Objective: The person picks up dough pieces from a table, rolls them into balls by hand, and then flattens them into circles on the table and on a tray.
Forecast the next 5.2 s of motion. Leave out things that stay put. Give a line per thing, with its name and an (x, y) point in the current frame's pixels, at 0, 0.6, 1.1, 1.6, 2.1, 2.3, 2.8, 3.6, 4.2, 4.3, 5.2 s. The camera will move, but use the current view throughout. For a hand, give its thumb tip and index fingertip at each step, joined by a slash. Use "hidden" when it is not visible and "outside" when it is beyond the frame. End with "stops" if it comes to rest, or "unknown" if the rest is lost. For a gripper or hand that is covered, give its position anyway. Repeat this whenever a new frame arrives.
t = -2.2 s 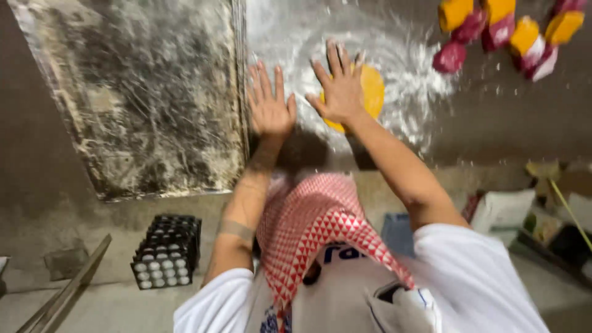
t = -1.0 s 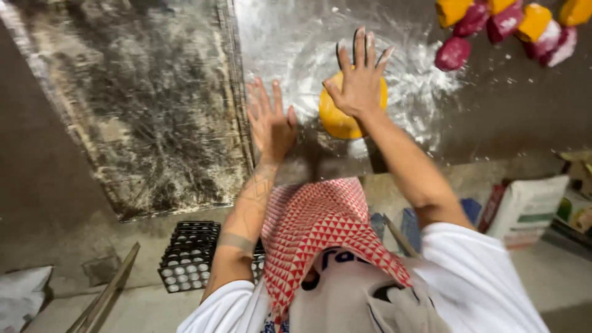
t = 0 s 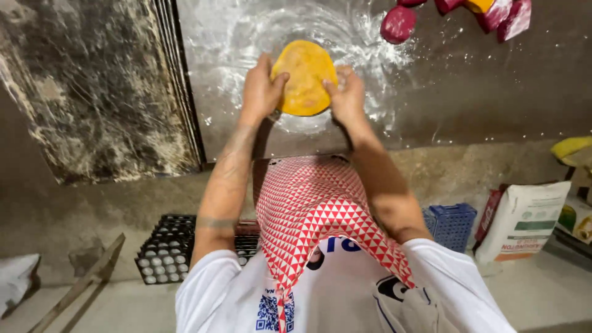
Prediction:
flat yellow dough disc with red marbling: (303, 79) (309, 71) (311, 69) (309, 61) (306, 70) (309, 67) (303, 67) (303, 68) (301, 64) (302, 64) (307, 66)
left hand: (286, 75)/(273, 61) (331, 59)/(314, 22) (348, 41)/outside (353, 81)/(363, 45) (331, 88)/(339, 53) (328, 75)/(326, 38) (236, 62)/(212, 38) (235, 77)/(215, 49) (234, 78)/(212, 50) (235, 77)/(212, 48) (321, 68)/(304, 36)
right hand: (325, 80)/(335, 67) (388, 89)/(398, 68) (388, 88)/(399, 66) (381, 84)/(398, 60) (380, 87)/(395, 66) (379, 89)/(394, 68) (314, 73)/(333, 41) (286, 40)/(304, 3) (254, 68)/(253, 31) (253, 78)/(247, 44) (390, 102)/(409, 78)

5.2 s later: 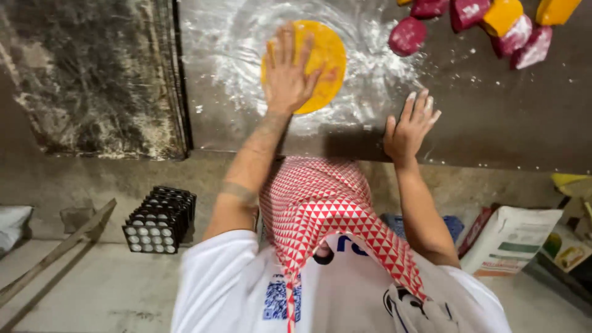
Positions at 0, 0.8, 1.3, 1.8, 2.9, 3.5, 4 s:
flat yellow dough disc with red marbling: (304, 68) (313, 68) (307, 73) (307, 73) (287, 63) (288, 53) (299, 68)
left hand: (318, 72)/(304, 37) (316, 78)/(312, 54) (360, 75)/(370, 62) (274, 45)/(280, 27) (223, 61)/(205, 24) (222, 50)/(201, 12) (260, 46)/(252, 16)
right hand: (386, 116)/(408, 94) (345, 87)/(358, 52) (358, 94)/(363, 63) (306, 109)/(327, 83) (267, 45)/(284, 6) (243, 75)/(234, 38) (323, 69)/(347, 42)

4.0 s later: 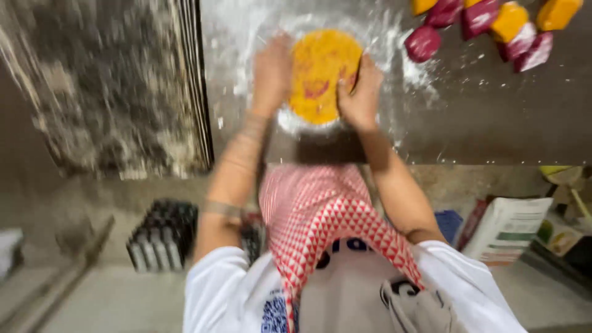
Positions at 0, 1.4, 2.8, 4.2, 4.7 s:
flat yellow dough disc with red marbling: (324, 76) (317, 73) (303, 51) (333, 54) (335, 65)
left hand: (283, 54)/(276, 25) (241, 75)/(232, 52) (251, 54)/(231, 18) (345, 59)/(335, 18) (359, 53)/(354, 13)
right hand: (344, 75)/(369, 49) (301, 69)/(323, 36) (258, 43)/(263, 1) (397, 111)/(415, 88) (396, 111)/(415, 88)

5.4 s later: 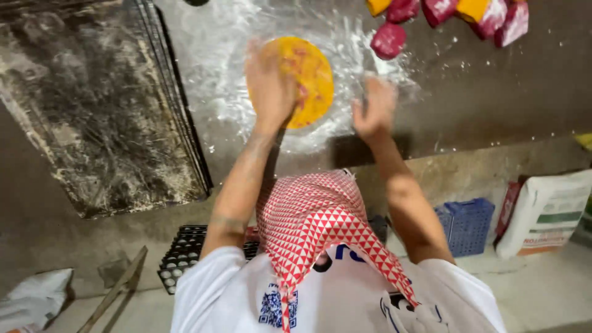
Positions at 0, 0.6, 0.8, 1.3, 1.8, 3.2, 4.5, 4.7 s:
flat yellow dough disc with red marbling: (291, 82) (290, 81) (291, 83) (323, 115) (313, 119) (58, 74) (50, 77) (47, 77)
left hand: (291, 72)/(277, 42) (272, 82)/(273, 71) (272, 87)/(274, 74) (283, 141)/(289, 122) (245, 136)/(273, 99) (29, 114)/(16, 99) (37, 116)/(8, 98) (37, 113)/(7, 94)
right hand: (353, 97)/(368, 73) (314, 72)/(313, 59) (312, 74)/(313, 65) (373, 108)/(369, 99) (337, 100)/(321, 94) (74, 98)/(77, 53) (17, 109)/(8, 53) (15, 113)/(0, 62)

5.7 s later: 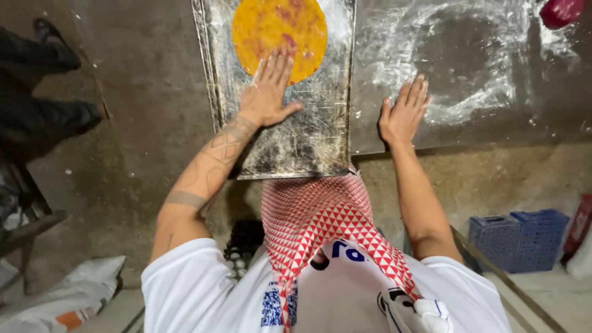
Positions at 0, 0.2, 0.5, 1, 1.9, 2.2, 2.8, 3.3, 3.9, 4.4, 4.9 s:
flat yellow dough disc with red marbling: (279, 37) (281, 34) (286, 28) (287, 24) (281, 35) (279, 25) (282, 24) (285, 29) (283, 23) (286, 37) (286, 37)
left hand: (304, 102)/(289, 57) (317, 90)/(302, 45) (339, 78)/(322, 34) (344, 32)/outside (223, 84)/(207, 61) (226, 86)/(211, 62) (227, 84)/(212, 60) (227, 80)/(212, 56) (224, 72)/(211, 48) (245, 78)/(231, 51) (224, 130)/(203, 123)
right hand: (387, 100)/(410, 81) (387, 100)/(410, 81) (387, 100)/(410, 81) (386, 99)/(410, 80) (276, 46)/(302, 0) (264, 45)/outside (245, 49)/outside (247, 77)/(245, 28) (272, 104)/(271, 61) (352, 72)/(362, 44) (349, 131)/(362, 103)

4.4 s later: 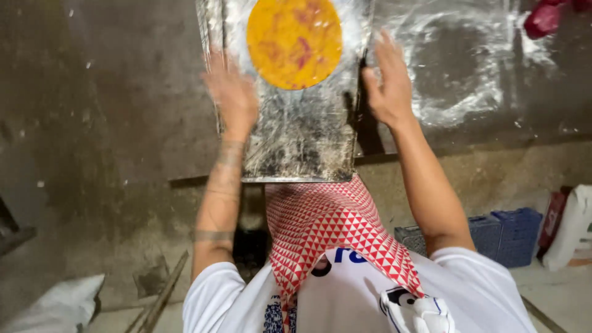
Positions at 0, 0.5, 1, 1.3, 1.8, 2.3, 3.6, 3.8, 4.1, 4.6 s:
worn metal baking tray: (296, 77) (282, 71) (281, 75) stops
small yellow dough piece: outside outside outside outside outside outside outside outside outside (470, 78)
left hand: (251, 78)/(240, 50) (230, 130)/(209, 122) (329, 131)/(327, 127) (435, 82)/(420, 52) (426, 36)/(414, 8) (425, 39)/(416, 13) (441, 99)/(441, 85) (520, 19)/outside outside (480, 80)/(466, 63)
right hand: (362, 73)/(371, 46) (353, 132)/(365, 104) (465, 73)/(481, 45) (418, 47)/(422, 21) outside (502, 17)/(497, 3) (458, 91)/(465, 65) (459, 88)/(460, 72) (466, 91)/(467, 71) (472, 93)/(488, 63)

